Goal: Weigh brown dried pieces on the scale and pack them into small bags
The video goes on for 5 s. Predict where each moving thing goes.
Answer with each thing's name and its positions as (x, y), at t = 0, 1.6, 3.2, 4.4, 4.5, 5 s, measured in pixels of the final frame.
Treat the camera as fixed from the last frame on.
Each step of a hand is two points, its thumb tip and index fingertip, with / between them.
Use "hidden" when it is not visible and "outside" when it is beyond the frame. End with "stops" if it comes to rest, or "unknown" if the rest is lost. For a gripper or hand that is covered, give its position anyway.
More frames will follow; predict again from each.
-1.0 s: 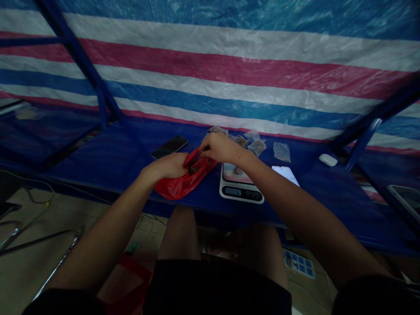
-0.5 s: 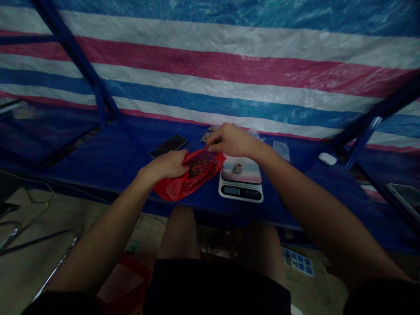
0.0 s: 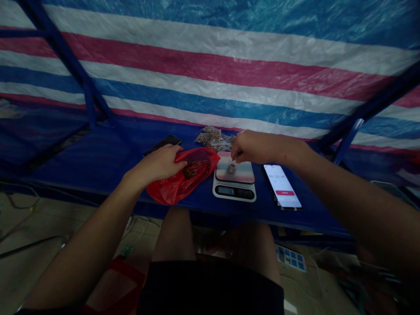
red plastic bag: (184, 177) (180, 166) (177, 166) (184, 162) (186, 159) (178, 164)
left hand: (187, 162)/(183, 152) (191, 192)/(192, 194) (201, 158)/(198, 164) (195, 171)/(189, 150) (189, 171)/(190, 156) (195, 189)/(195, 186)
right hand: (236, 162)/(235, 164) (248, 165)/(247, 169) (229, 159)/(227, 164) (206, 151)/(203, 154) (208, 148)/(204, 151) (195, 171)/(189, 177)

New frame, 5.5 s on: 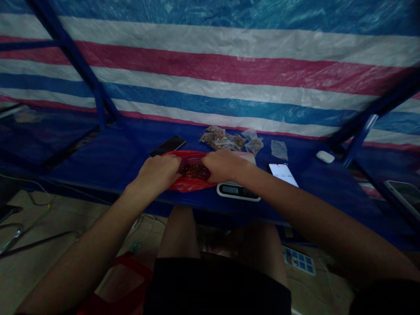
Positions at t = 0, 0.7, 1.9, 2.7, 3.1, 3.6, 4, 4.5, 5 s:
left hand: (178, 171)/(177, 167) (184, 159)/(172, 147) (187, 163)/(191, 148) (191, 170)/(194, 174) (188, 165)/(196, 166) (188, 165)/(193, 169) (188, 165)/(192, 167) (195, 160)/(197, 162) (237, 159)/(241, 162)

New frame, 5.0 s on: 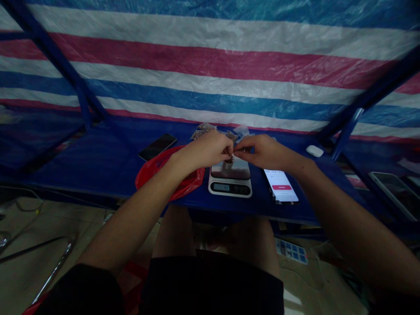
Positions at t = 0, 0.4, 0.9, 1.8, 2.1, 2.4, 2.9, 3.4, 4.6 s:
small clear plastic cup: (227, 164) (227, 164) (227, 164) (227, 164) (227, 164) (227, 165) (226, 165) (225, 166) (216, 164)
small clear bag with brown pieces: hidden hidden hidden (243, 138) (246, 131) (217, 151) (196, 165) (204, 171) (206, 169)
left hand: (227, 156)/(232, 159) (226, 157)/(234, 160) (224, 152)/(229, 155) (190, 175)/(195, 174) (198, 172)/(198, 161) (226, 164)/(212, 136) (201, 159)/(197, 145) (215, 179)/(208, 153) (222, 176)/(209, 145)
right hand: (236, 154)/(232, 158) (238, 152)/(231, 155) (243, 146)/(237, 148) (246, 140)/(245, 142) (251, 130)/(251, 131) (220, 154)/(224, 158) (227, 164)/(229, 157) (222, 168)/(224, 157) (218, 170)/(206, 165)

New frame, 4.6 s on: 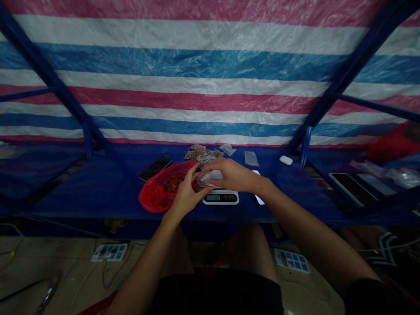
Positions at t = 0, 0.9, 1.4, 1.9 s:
small clear plastic cup: (206, 178) (219, 174) (214, 176) (214, 176)
small clear bag with brown pieces: (199, 183) (197, 189) (199, 190) (210, 195)
left hand: (212, 187)/(200, 163) (205, 194)/(193, 173) (209, 196)/(196, 177) (202, 188)/(204, 189)
right hand: (208, 182)/(198, 180) (222, 177)/(221, 168) (211, 192)/(209, 193) (214, 187)/(219, 188)

